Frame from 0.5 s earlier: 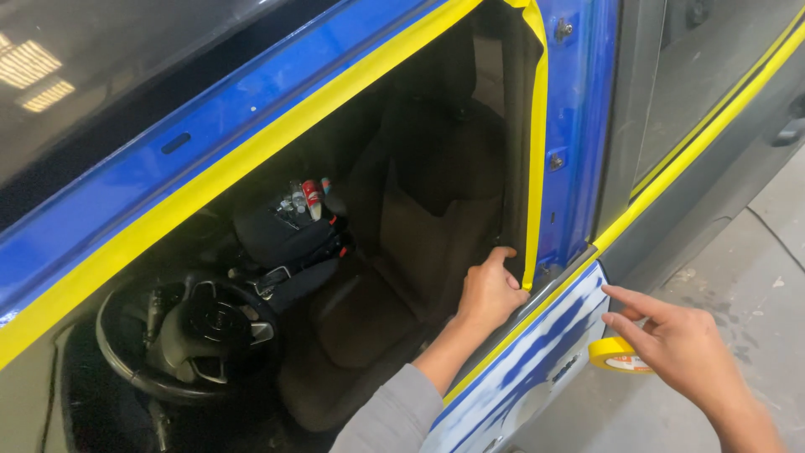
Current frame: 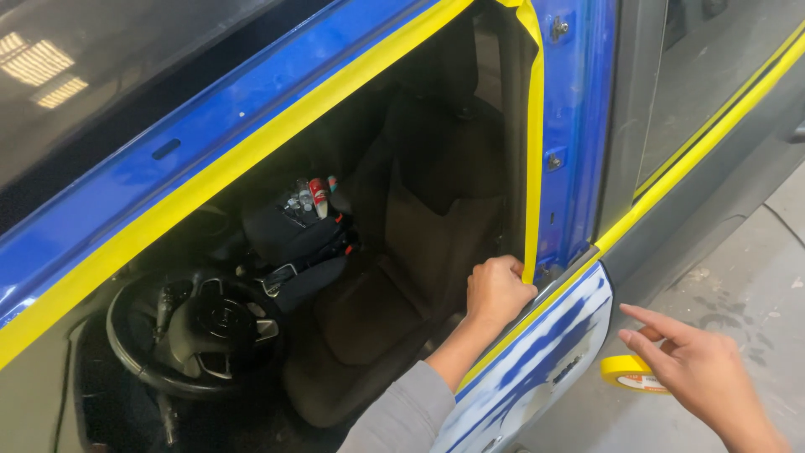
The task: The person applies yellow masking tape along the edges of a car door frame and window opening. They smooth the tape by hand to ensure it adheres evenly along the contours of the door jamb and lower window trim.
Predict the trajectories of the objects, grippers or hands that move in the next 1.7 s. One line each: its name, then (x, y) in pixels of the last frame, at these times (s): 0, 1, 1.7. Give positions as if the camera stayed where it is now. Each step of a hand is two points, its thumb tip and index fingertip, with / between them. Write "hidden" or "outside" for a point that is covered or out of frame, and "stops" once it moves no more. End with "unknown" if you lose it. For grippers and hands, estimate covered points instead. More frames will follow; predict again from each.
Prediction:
roll of yellow masking tape: (634, 372) (650, 431) (652, 446)
left hand: (531, 284)/(524, 274) (480, 336)/(470, 344) (469, 370)/(449, 323)
right hand: (630, 343)/(635, 316) (633, 383)/(625, 355) (621, 420)/(591, 386)

